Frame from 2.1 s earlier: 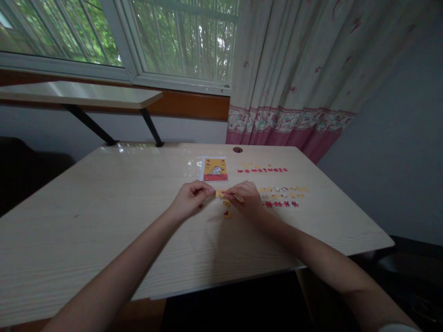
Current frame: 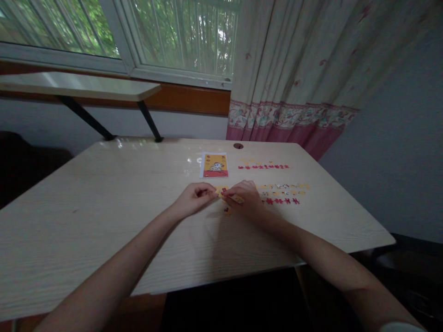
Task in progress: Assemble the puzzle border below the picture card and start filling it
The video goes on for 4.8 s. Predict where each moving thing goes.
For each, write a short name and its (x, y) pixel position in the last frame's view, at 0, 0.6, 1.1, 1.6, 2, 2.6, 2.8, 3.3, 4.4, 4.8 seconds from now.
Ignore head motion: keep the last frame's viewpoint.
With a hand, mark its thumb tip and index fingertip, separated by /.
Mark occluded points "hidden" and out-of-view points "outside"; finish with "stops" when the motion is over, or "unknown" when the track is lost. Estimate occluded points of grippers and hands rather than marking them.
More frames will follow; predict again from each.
yellow puzzle piece: (219, 194) (221, 197) (222, 196) (229, 201) (228, 204) stops
left hand: (218, 196)/(215, 198) (219, 199)/(216, 203) (221, 199)/(220, 202) (208, 185)/(207, 188) (203, 184)/(202, 186) (217, 204)/(217, 208) (219, 226)/(228, 218) (218, 227)/(228, 216) (217, 230)/(227, 220) (216, 231)/(228, 220)
right hand: (223, 198)/(225, 197) (221, 203)/(221, 197) (222, 201)/(225, 194) (232, 205)/(233, 198) (231, 210)/(232, 204) (232, 208)/(233, 203) (232, 210)/(232, 205) (232, 209)/(232, 204) (230, 210)/(226, 213) (230, 211)/(226, 213)

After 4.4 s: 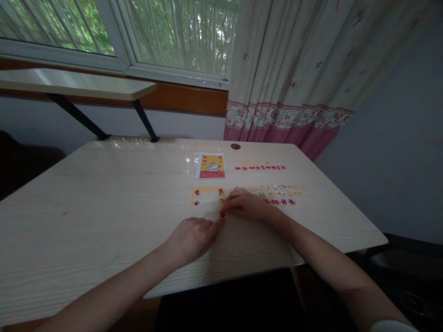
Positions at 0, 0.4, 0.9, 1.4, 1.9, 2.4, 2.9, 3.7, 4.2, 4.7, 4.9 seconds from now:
left hand: (213, 232)/(223, 221) (213, 232)/(224, 221) (213, 232)/(223, 222) (214, 231)/(223, 221) (198, 194)/(200, 195) (180, 185)/(179, 186) stops
right hand: (227, 211)/(222, 214) (226, 212)/(222, 214) (227, 212)/(226, 212) (227, 212)/(225, 212) (242, 185)/(242, 186) (265, 172)/(263, 173) (262, 163)/(259, 164) (248, 161)/(247, 161) (243, 165)/(245, 168) (244, 166)/(245, 168) (244, 163)/(241, 159)

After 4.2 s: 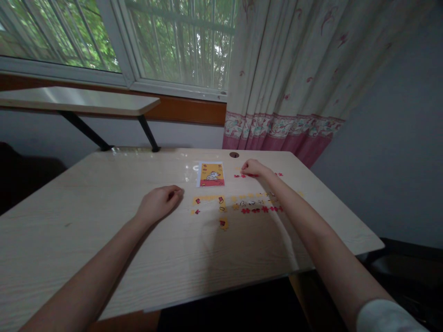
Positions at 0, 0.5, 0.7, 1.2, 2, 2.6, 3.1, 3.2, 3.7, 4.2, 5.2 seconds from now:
yellow puzzle piece: (243, 172) (242, 171) (241, 167) (216, 198) (211, 202) (210, 205) (212, 198) (208, 198) (208, 200) (209, 201) (201, 208)
left hand: (181, 192)/(180, 194) (182, 193)/(181, 194) (182, 193)/(181, 194) (207, 208)/(208, 207) (209, 206)/(208, 207) (209, 209)/(205, 210) unknown
right hand: (242, 173)/(244, 175) (243, 173)/(244, 175) (243, 171)/(240, 167) (214, 202)/(218, 199) (211, 205)/(217, 204) (212, 207)/(209, 200) (213, 201)/(212, 197) (212, 201)/(210, 196) (210, 204)/(211, 198) (210, 205)/(212, 201) (202, 211)/(204, 207)

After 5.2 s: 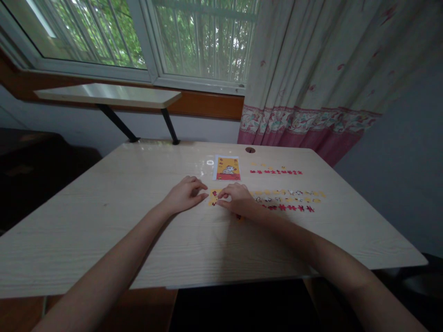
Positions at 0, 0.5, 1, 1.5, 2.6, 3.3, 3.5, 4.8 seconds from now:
yellow puzzle piece: (216, 200) (215, 211) (213, 209) (213, 209) stops
left hand: (207, 195)/(207, 190) (209, 199)/(208, 189) (211, 201)/(208, 189) (211, 201)/(208, 189) (210, 202)/(208, 189) (210, 208)/(206, 196) (210, 208)/(206, 197) (207, 203)/(201, 199)
right hand: (217, 203)/(219, 199) (217, 214)/(218, 209) (217, 212)/(217, 207) (216, 212)/(216, 206) (227, 207)/(223, 204) (220, 212)/(213, 207) (221, 212)/(213, 207) (232, 196)/(227, 195)

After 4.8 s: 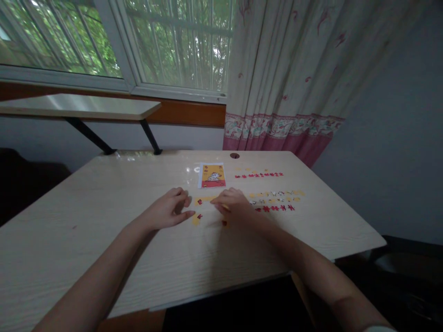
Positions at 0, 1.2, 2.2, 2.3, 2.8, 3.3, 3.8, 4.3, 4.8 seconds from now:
yellow puzzle piece: hidden (241, 172) (241, 172) (241, 172) (240, 172) (231, 182) (223, 199) (211, 205) (207, 205)
left hand: (193, 213)/(187, 210) (188, 202)/(184, 206) (188, 202)/(185, 205) (188, 203)/(185, 205) (189, 203)/(185, 206) (198, 217)/(197, 212) (198, 223)/(197, 218) (202, 211)/(203, 212) (204, 207)/(201, 211)
right hand: (218, 204)/(213, 203) (265, 169)/(266, 170) (252, 169)/(252, 171) (248, 169)/(248, 170) (242, 172)/(242, 173) (234, 184)/(227, 179) (222, 201)/(223, 200) (213, 205)/(214, 203) (212, 208)/(213, 208)

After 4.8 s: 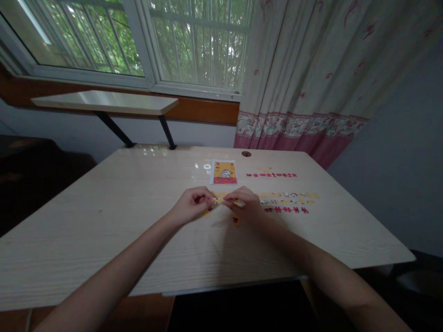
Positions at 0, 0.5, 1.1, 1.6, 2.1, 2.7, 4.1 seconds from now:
yellow puzzle piece: (219, 200) (221, 202) (213, 218) (208, 220) stops
left hand: (216, 202)/(212, 206) (218, 205)/(212, 209) (203, 207)/(203, 204) (206, 210)/(205, 207) (205, 210)/(205, 209) (206, 215)/(206, 209) (203, 203)/(198, 205)
right hand: (224, 203)/(224, 203) (225, 204)/(225, 205) (217, 218)/(217, 218) (214, 222)/(214, 222) (211, 223)/(209, 223) (212, 223)/(209, 224) (271, 167)/(270, 168)

